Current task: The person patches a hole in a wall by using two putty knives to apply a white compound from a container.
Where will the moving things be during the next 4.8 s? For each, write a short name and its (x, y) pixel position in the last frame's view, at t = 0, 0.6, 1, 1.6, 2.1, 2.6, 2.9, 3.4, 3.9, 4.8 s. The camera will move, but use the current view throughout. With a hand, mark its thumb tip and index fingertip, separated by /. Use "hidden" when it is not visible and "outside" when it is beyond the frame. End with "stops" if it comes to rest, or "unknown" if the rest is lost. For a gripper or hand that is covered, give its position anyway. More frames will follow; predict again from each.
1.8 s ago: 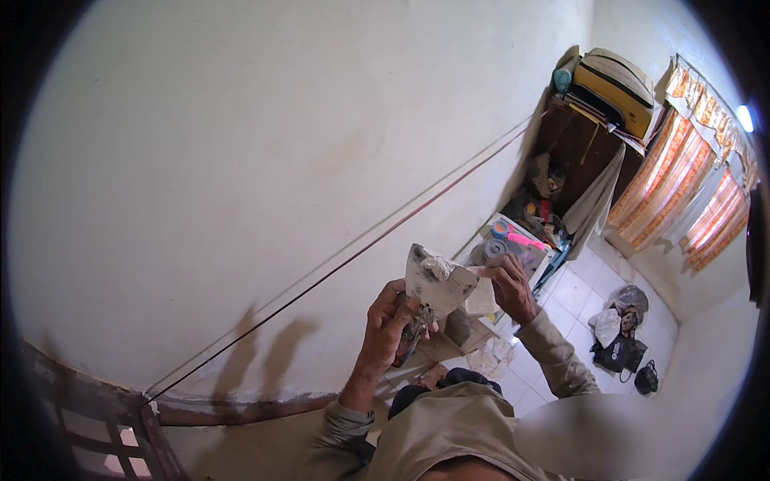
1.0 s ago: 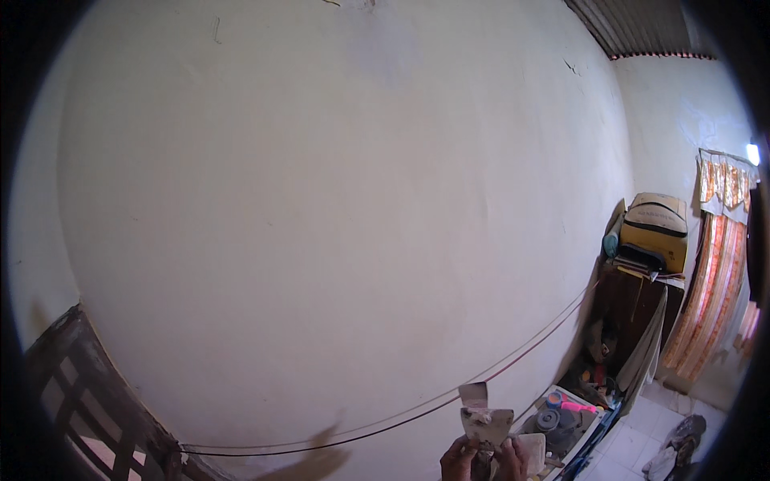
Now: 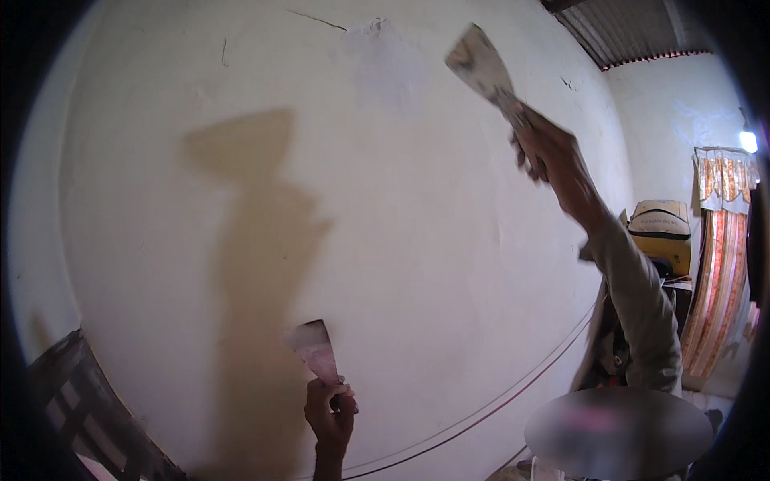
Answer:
wide putty knife: (491, 82) (423, 26) (415, 24) (453, 20) (420, 4) (385, 5) (374, 10) (373, 8) (371, 6) hidden
narrow pinkish putty knife: (324, 366) (338, 368) (342, 376) (331, 369) (350, 368) (354, 366) (355, 365) (360, 361) (355, 360) (353, 360)
left hand: (344, 393)/(340, 389) (350, 387)/(350, 385) (357, 393)/(358, 392) (343, 390)/(343, 386) (359, 390)/(357, 381) (359, 390)/(358, 379) (360, 389)/(355, 380) (365, 385)/(359, 378) (362, 390)/(356, 381) (362, 388)/(352, 379)
right hand: (524, 126)/(507, 112) (442, 38)/(431, 25) (447, 43)/(437, 27) (468, 22)/(472, 20) outside outside outside outside outside outside

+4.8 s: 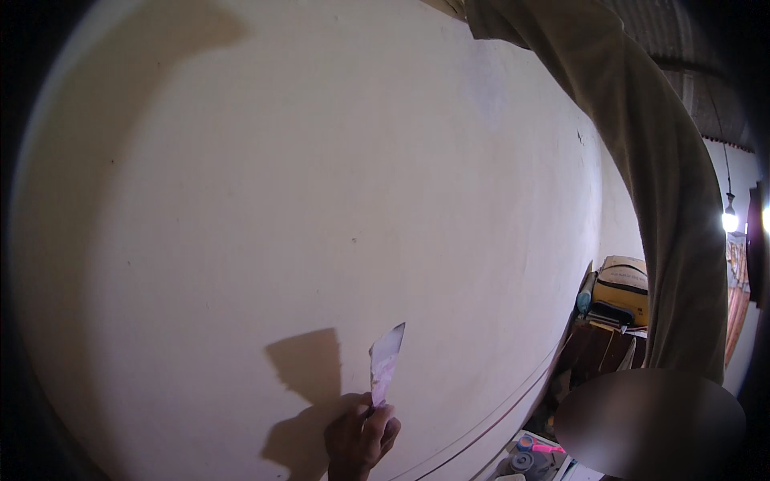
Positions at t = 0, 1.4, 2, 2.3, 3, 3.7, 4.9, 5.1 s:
wide putty knife: hidden (499, 54) (491, 32) (497, 46) (496, 53) (491, 32) (514, 64) (523, 47)
narrow pinkish putty knife: (380, 382) (345, 381) (355, 388) (355, 390) (351, 388) (355, 389) (353, 394) (348, 395)
left hand: (385, 414)/(386, 406) (358, 407)/(361, 401) (367, 415)/(374, 408) (369, 418)/(376, 410) (366, 416)/(372, 407) (370, 417)/(376, 408) (371, 419)/(378, 416) (368, 419)/(373, 414)
right hand: outside (521, 79)/(514, 62) (508, 58)/(503, 43) (517, 81)/(509, 61) (526, 81)/(510, 66) (520, 59)/(505, 43) (531, 88)/(523, 77) (546, 66)/(540, 62)

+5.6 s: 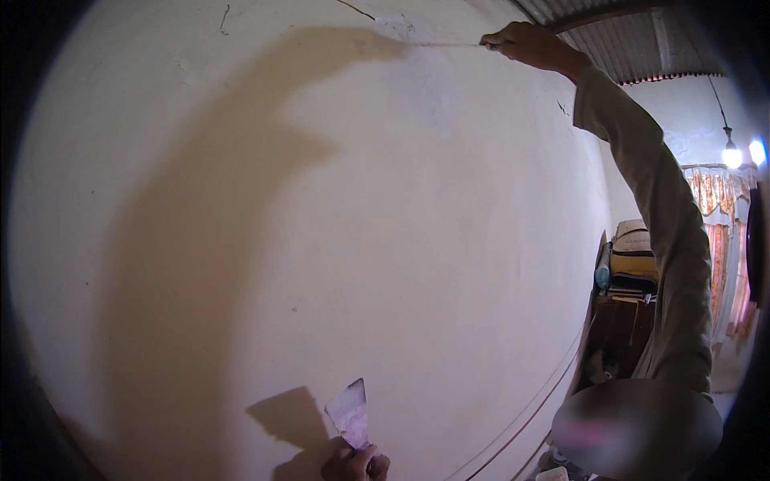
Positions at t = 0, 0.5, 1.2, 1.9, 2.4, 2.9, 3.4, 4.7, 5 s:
wide putty knife: (457, 44) (444, 30) (521, 256) (529, 407) (540, 398) (527, 423) (534, 456) (461, 41) (440, 32)
narrow pinkish putty knife: (354, 429) (355, 429) (362, 412) (483, 455) (486, 465) (493, 467) (483, 457) (359, 404) (361, 409)
left hand: (374, 449)/(372, 443) (374, 448)/(374, 443) (377, 436)/(367, 423) (481, 473)/(483, 472) outside outside outside/(466, 463) (367, 421)/(364, 422) (365, 423)/(360, 422)
right hand: (496, 45)/(488, 37) (485, 30)/(474, 27) (546, 286)/(539, 291) (549, 403)/(546, 388) (556, 413)/(550, 399) (545, 428)/(539, 417) (565, 458)/(558, 470) (496, 56)/(485, 44) (477, 44)/(461, 30)

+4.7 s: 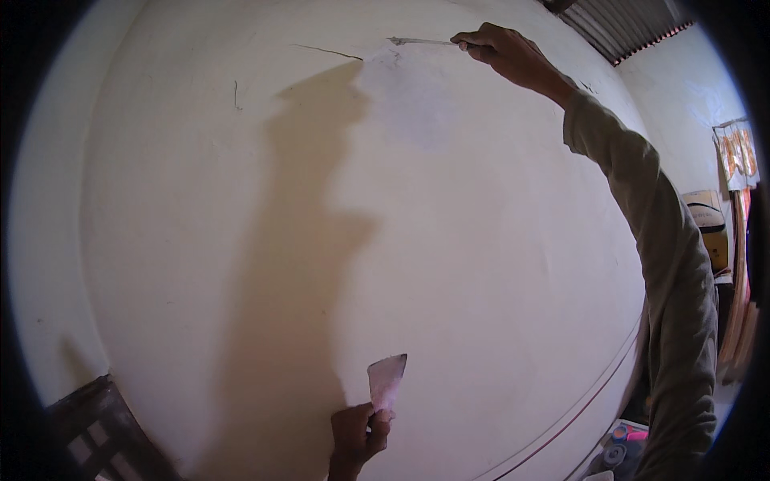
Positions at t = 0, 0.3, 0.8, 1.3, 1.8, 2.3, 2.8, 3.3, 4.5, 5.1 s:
wide putty knife: (436, 42) (420, 37) (414, 45) (448, 65) (419, 39) (450, 55) (410, 31) (423, 45) (461, 79) (478, 88)
right hand: (471, 46)/(460, 38) (457, 39)/(438, 30) (448, 46)/(429, 35) (483, 74)/(465, 60) (458, 46)/(437, 34) (484, 60)/(464, 49) (437, 29)/(433, 25) (461, 57)/(453, 46) (494, 88)/(491, 83) (508, 88)/(511, 82)

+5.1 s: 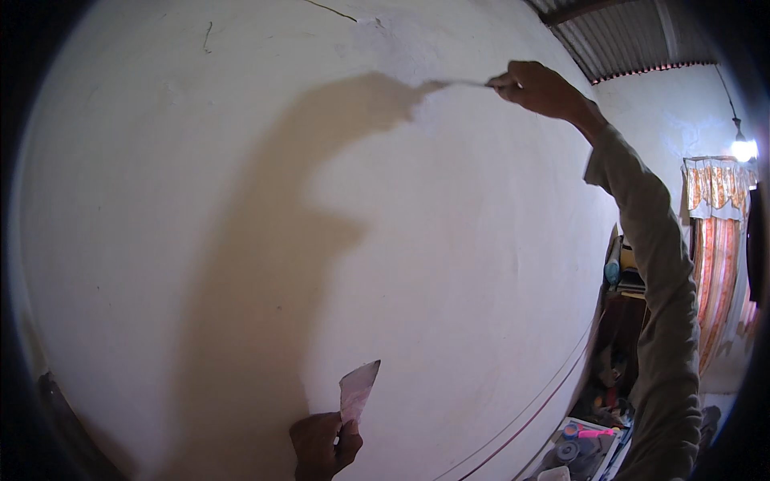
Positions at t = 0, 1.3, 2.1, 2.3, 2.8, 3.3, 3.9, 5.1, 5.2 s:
wide putty knife: (469, 83) (471, 62) (454, 47) (450, 36) (388, 60) (434, 24) (444, 32) outside outside
narrow pinkish putty knife: (351, 405) (351, 408) (358, 396) (361, 396) (362, 396) (370, 397) (370, 397) (393, 410) (393, 408)
left hand: (349, 421)/(347, 419) (345, 428)/(339, 427) (351, 422)/(343, 428) (356, 423)/(343, 425) (356, 422)/(343, 422) (362, 424)/(349, 428) (365, 424)/(355, 434) (390, 441)/(373, 443) (389, 440)/(373, 441)
right hand: (502, 89)/(505, 84) (476, 83)/(484, 92) (460, 69)/(462, 76) (443, 34)/(458, 48) (396, 88)/(398, 78) (425, 28)/(436, 45) (450, 40)/(456, 54) outside/(425, 19) (400, 7)/(414, 24)

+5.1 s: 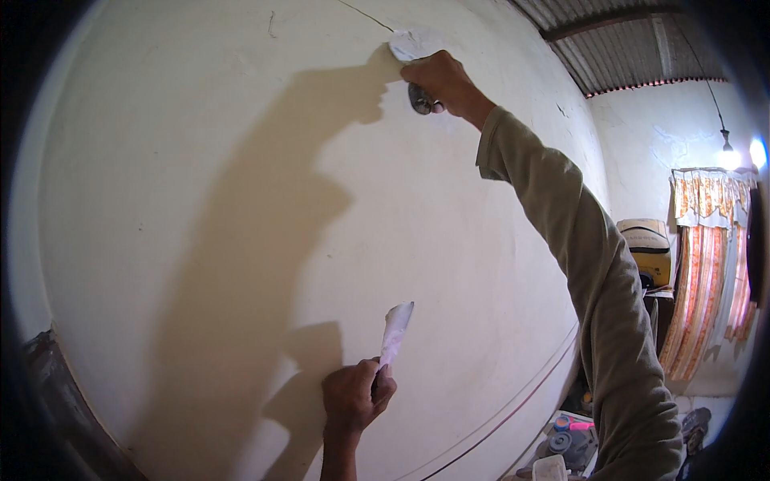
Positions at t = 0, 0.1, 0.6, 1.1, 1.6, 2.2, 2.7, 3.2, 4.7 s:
wide putty knife: (408, 55) (402, 58) (456, 74) (431, 112) (443, 65) (453, 46) (445, 60) (479, 85) (487, 84)
narrow pinkish putty knife: (390, 346) (390, 345) (390, 346) (389, 349) (400, 349) (400, 350) (399, 348) (399, 358) (383, 367)
left hand: (387, 369)/(376, 371) (386, 369)/(376, 369) (384, 368)/(377, 377) (384, 371)/(376, 378) (391, 372)/(382, 380) (394, 376)/(385, 379) (393, 378)/(384, 383) (395, 384)/(385, 384) (387, 390)/(376, 394)
right hand: (408, 70)/(420, 85) (403, 81)/(413, 91) (456, 80)/(464, 95) (448, 122)/(441, 114) (446, 80)/(453, 92) (460, 58)/(471, 72) (461, 92)/(454, 87) (496, 108)/(489, 99) (502, 102)/(502, 111)

